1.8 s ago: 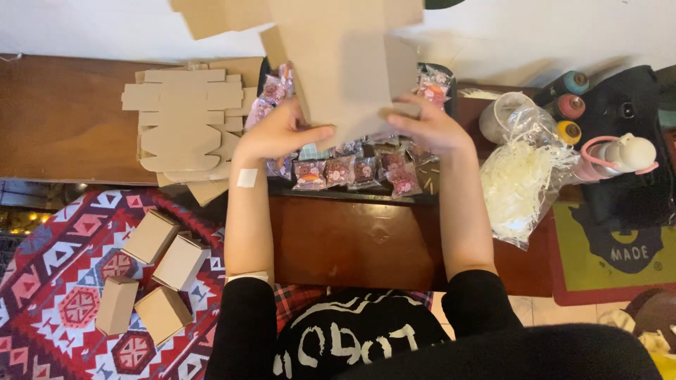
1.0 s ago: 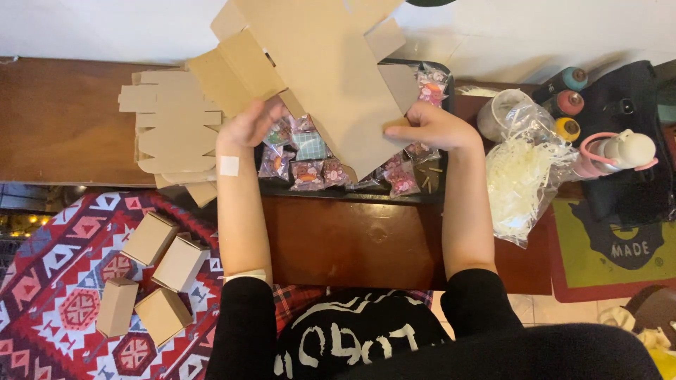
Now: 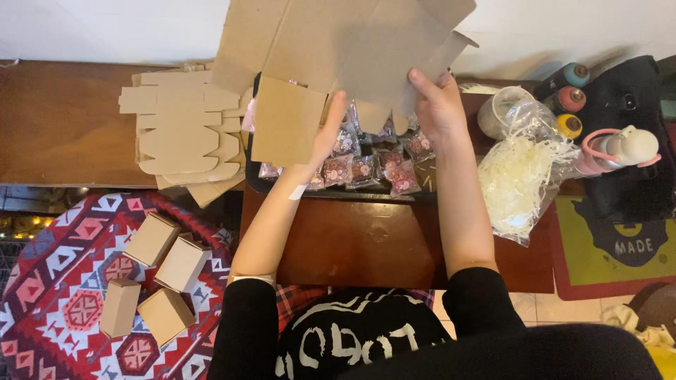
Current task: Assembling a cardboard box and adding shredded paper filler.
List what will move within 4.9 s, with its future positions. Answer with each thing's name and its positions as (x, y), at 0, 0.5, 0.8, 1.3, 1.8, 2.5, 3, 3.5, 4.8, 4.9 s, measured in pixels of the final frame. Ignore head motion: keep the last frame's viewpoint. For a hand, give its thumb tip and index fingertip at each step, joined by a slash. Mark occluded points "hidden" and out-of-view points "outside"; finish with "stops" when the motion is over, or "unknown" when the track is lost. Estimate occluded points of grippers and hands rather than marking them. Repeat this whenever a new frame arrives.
brown cardboard box: (340, 58) (390, 70) (375, 57) (353, 80) (350, 82) (360, 67) (363, 94) (361, 96) (358, 77) (356, 77)
left hand: (343, 95)/(345, 100) (355, 95)/(350, 79) (311, 104)/(305, 90) (261, 78)/(283, 62) (310, 78)/(299, 71) (310, 68)/(292, 51) (345, 108)/(347, 85) (341, 96)/(344, 86) (279, 57)/(299, 64) (275, 57)/(298, 63)
right hand: (410, 72)/(413, 58) (411, 78)/(419, 64) (439, 67)/(450, 52) (430, 82)/(437, 65) (386, 105)/(392, 80) (430, 72)/(433, 56) (401, 95)/(395, 80) (388, 87)/(384, 76) (452, 49)/(430, 49) (448, 50)/(428, 50)

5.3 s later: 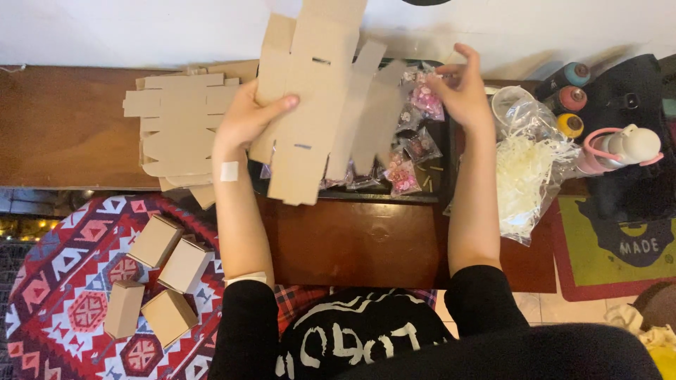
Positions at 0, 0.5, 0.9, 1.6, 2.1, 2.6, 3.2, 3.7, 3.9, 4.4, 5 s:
brown cardboard box: (327, 106) (358, 127) (376, 138) (359, 101) (351, 107) (356, 108) (356, 109) (355, 120) (356, 123) (332, 95) (367, 115)
left hand: (292, 96)/(292, 83) (318, 115)/(316, 96) (334, 114)/(337, 85) (266, 88)/(290, 49) (264, 75)/(264, 39) (285, 87)/(294, 47) (327, 111)/(306, 53) (337, 114)/(312, 46) (339, 113)/(323, 66) (290, 77)/(263, 47) (316, 108)/(300, 61)
right hand: (431, 80)/(456, 46) (410, 110)/(412, 60) (422, 86)/(426, 65) (412, 84)/(428, 34) (448, 73)/(426, 56) (449, 66)/(424, 39) (441, 78)/(413, 46) (436, 75)/(410, 68) (423, 81)/(405, 81) (391, 91)/(393, 81) (412, 76)/(420, 54)

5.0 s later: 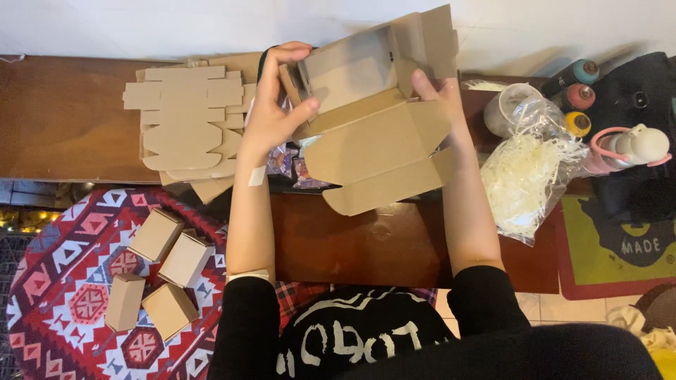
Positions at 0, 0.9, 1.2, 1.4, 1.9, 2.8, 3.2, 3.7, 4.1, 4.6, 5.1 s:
brown cardboard box: (370, 111) (378, 101) (381, 90) (390, 86) (389, 88) (383, 92) (391, 103) (375, 118) (365, 122) (364, 132) (344, 107)
left hand: (318, 103)/(302, 55) (316, 137)/(295, 42) (287, 110)/(301, 60) (305, 128)/(303, 48) (355, 131)/(318, 70) (339, 107)/(295, 73) (350, 112)/(324, 52) (334, 105)/(309, 47) (334, 108)/(303, 40) (344, 117)/(317, 48) (305, 81)/(287, 40)
right hand: (415, 71)/(424, 49) (442, 56)/(405, 44) (449, 44)/(417, 31) (447, 48)/(416, 35) (436, 57)/(412, 46) (432, 58)/(398, 49) (425, 62)/(401, 43) (433, 74)/(408, 51) (397, 97)/(399, 57) (392, 114)/(389, 69) (429, 101)/(410, 70)

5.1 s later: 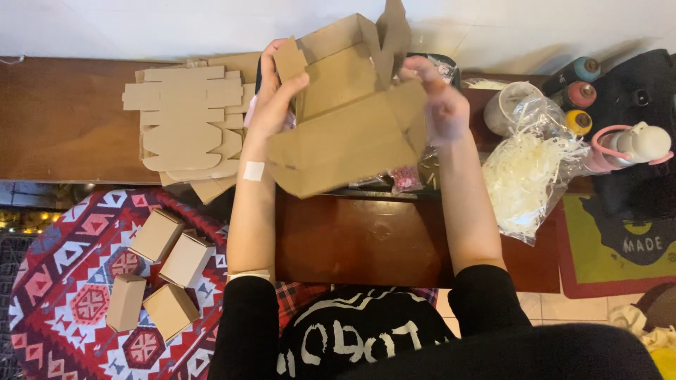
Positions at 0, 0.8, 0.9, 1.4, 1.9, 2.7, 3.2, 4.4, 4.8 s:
brown cardboard box: (343, 106) (379, 112) (370, 113) (367, 128) (374, 130) (360, 131) (354, 131) (343, 98) (373, 160)
left hand: (304, 80)/(285, 39) (351, 112)/(308, 44) (345, 112)/(307, 36) (344, 127)/(335, 50) (355, 125)/(350, 60) (323, 100)/(328, 54) (320, 92)/(311, 71) (269, 69)/(258, 36) (348, 146)/(341, 84)
right hand: (430, 100)/(410, 68) (470, 113)/(418, 70) (452, 66)/(410, 73) (384, 102)/(399, 57) (393, 86)/(401, 64) (388, 98)/(394, 70) (385, 98)/(390, 72) (395, 117)/(388, 64) (379, 115)/(375, 94)

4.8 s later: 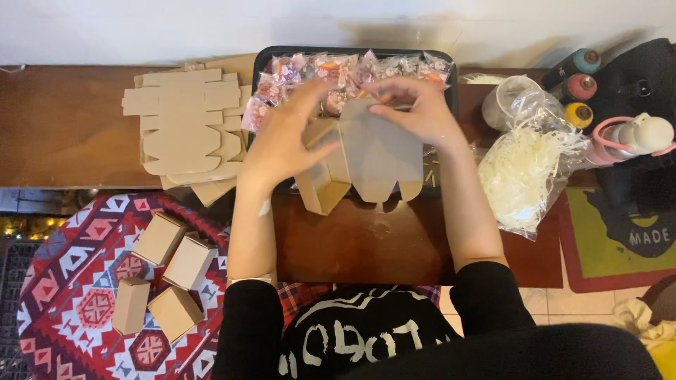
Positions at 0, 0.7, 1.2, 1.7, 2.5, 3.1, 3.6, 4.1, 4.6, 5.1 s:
brown cardboard box: (354, 158) (338, 142) (360, 183) (361, 251) stops
clear plastic bag of shredded paper: (526, 172) (526, 172) (526, 172) (508, 171) (354, 164) (356, 182) (372, 183) (371, 166) (349, 164) (342, 169)
tuft of white shredded paper: hidden hidden hidden hidden hidden hidden hidden hidden (441, 124) (437, 139)
left hand: (341, 143)/(332, 82) (296, 152)/(302, 129) (329, 213)/(320, 183) (329, 192)/(304, 164) (322, 159)/(327, 137) (327, 180)/(339, 156) (346, 191)/(357, 168) (342, 179)/(344, 147) (317, 177)/(321, 156) (309, 178)/(313, 160)
right hand: (372, 112)/(368, 90) (398, 62)/(391, 66) (480, 109)/(507, 74) (524, 152)/(561, 135) (424, 135)/(414, 128) (409, 164)/(403, 159) (406, 155)/(401, 155) (423, 151)/(426, 147) (461, 123)/(458, 118) (442, 138)/(441, 132)

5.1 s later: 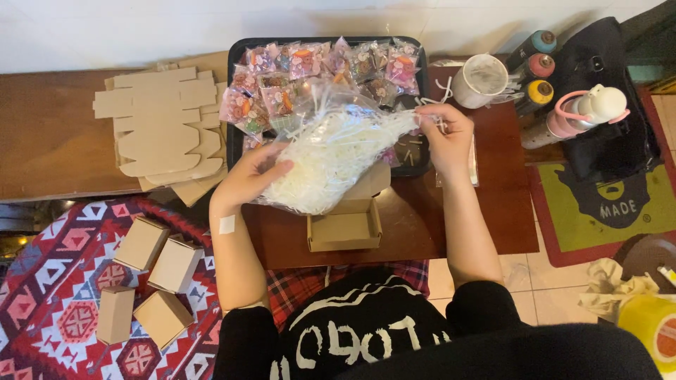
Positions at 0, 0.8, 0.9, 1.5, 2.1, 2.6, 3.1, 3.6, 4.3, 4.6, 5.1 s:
brown cardboard box: (344, 213) (344, 213) (344, 213) (344, 213) (344, 213) (344, 213) (340, 193) (352, 167) (351, 166) (352, 165) (356, 162)
clear plastic bag of shredded paper: (322, 155) (272, 161) (276, 159) (295, 162) (244, 140) (259, 135) (264, 142) (270, 146) stops
tuft of white shredded paper: (414, 119) (405, 118) (400, 112) (400, 130) (435, 102) (417, 155) (326, 226) (336, 201) (365, 187) (369, 186) (363, 186)
left hand: (289, 168)/(292, 150) (237, 167)/(241, 156) (241, 166)/(246, 154) (265, 186)/(262, 156) (229, 166)/(224, 141) (245, 158)/(236, 139) (246, 154)/(201, 115) (339, 227)/(333, 189) (345, 225)/(340, 200) (349, 226)/(344, 202) (360, 226)/(351, 198)
right hand: (419, 119)/(418, 112) (442, 109)/(444, 105) (434, 105)/(433, 102) (392, 142)/(391, 132) (461, 104)/(460, 96) (424, 137)/(420, 135) (330, 227)/(319, 220) (342, 207)/(331, 185) (403, 168)/(415, 143) (392, 185)/(403, 159) (367, 182)/(368, 174)

